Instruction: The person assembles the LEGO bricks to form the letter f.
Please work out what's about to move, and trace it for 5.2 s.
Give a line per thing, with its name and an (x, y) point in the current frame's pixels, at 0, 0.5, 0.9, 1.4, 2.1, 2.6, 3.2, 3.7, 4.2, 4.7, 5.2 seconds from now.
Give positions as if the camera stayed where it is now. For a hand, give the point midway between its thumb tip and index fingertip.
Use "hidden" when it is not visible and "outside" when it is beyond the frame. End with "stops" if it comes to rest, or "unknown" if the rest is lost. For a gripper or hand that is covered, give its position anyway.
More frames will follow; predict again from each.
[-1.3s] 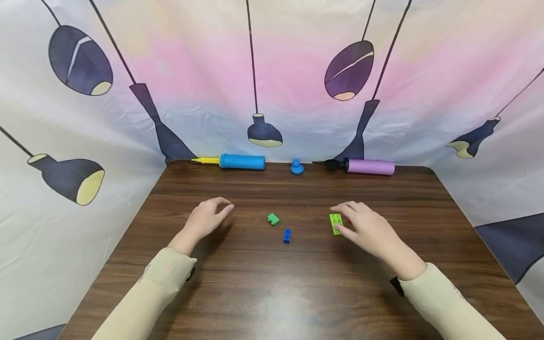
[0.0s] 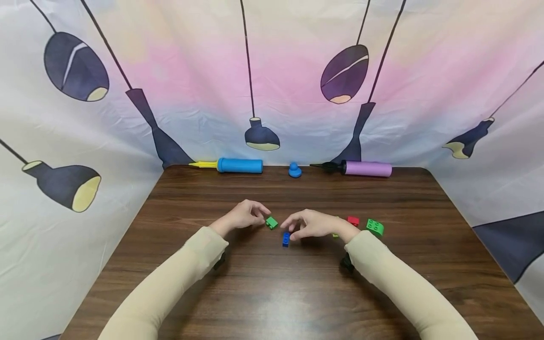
small blue brick: (286, 240) (287, 242) (289, 242) (292, 239) (294, 238) (292, 231) (293, 234) (285, 219) (279, 215) (276, 218) (275, 219)
right hand: (279, 234) (280, 242) (285, 242) (289, 240) (291, 239) (290, 232) (290, 236) (280, 221) (275, 216) (271, 219) (269, 219)

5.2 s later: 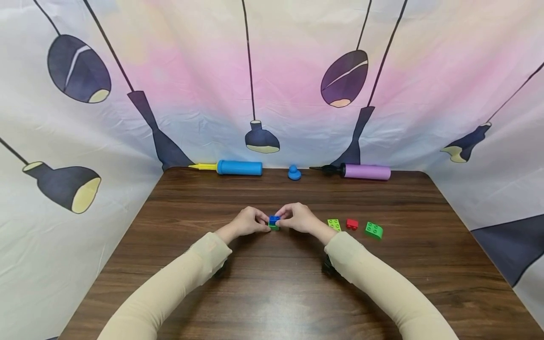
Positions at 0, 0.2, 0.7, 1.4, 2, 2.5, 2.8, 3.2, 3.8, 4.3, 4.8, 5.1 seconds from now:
right hand: (269, 222) (269, 222) (267, 223) (267, 224) (266, 224) (267, 226) (267, 227) (270, 227) (273, 229) (284, 219) (312, 222) (324, 227)

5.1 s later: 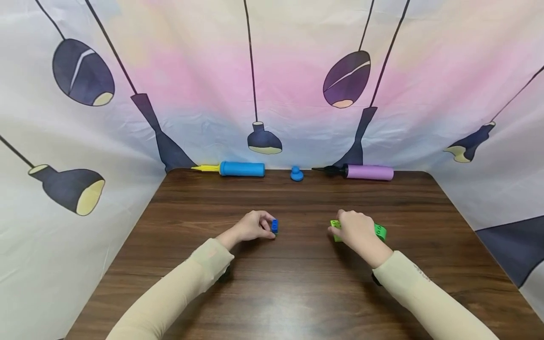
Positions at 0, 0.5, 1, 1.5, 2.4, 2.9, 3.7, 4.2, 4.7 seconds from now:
lime green flat brick: (336, 229) (335, 227) (330, 226) (304, 214) (279, 219) (277, 223) stops
right hand: (327, 228) (332, 237) (329, 234) (300, 219) (275, 220) (273, 224) stops

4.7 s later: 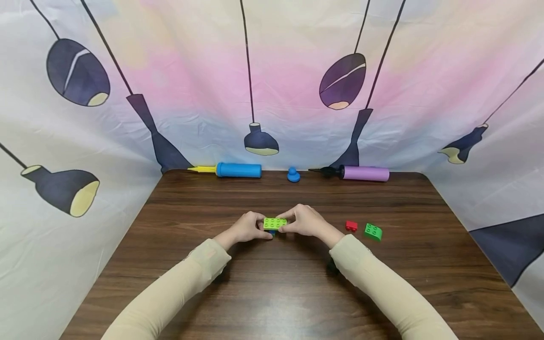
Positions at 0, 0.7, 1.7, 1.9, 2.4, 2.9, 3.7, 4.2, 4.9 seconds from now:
small red brick: (351, 226) (351, 226) (351, 226) (351, 226) (350, 226) (343, 226) (339, 224) (320, 215) (293, 210)
right hand: (270, 225) (271, 225) (327, 218) (336, 222) (343, 230) (335, 229) (332, 227) (313, 218) (284, 211)

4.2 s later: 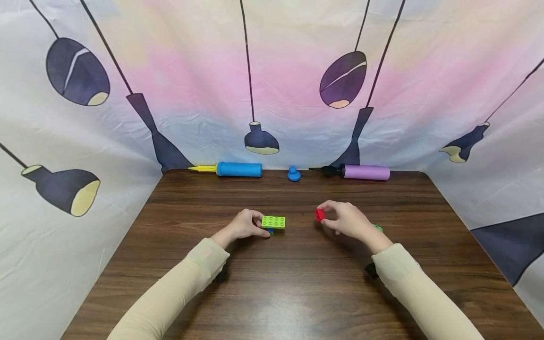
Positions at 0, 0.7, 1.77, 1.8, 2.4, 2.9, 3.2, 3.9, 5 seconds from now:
small red brick: (320, 214) (294, 209) (276, 211) (276, 211) (272, 216) stops
right hand: (313, 217) (285, 211) (267, 213) (267, 213) (263, 218) stops

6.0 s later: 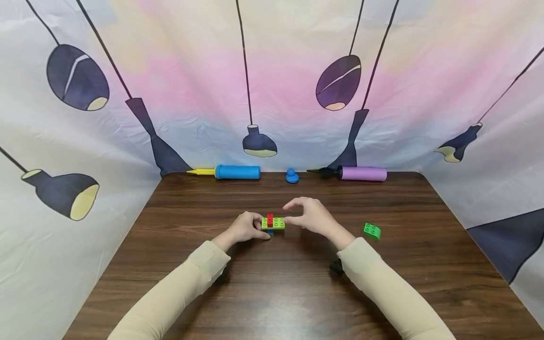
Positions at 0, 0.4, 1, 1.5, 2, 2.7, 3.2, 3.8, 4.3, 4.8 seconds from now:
large green curved brick: (371, 230) (371, 230) (371, 230) (371, 229) (367, 224) (323, 216) (295, 214) (279, 214) stops
right hand: (278, 215) (320, 216) (363, 226) (367, 232) (362, 225) (317, 218) (288, 216) (272, 214) (268, 216) (268, 217)

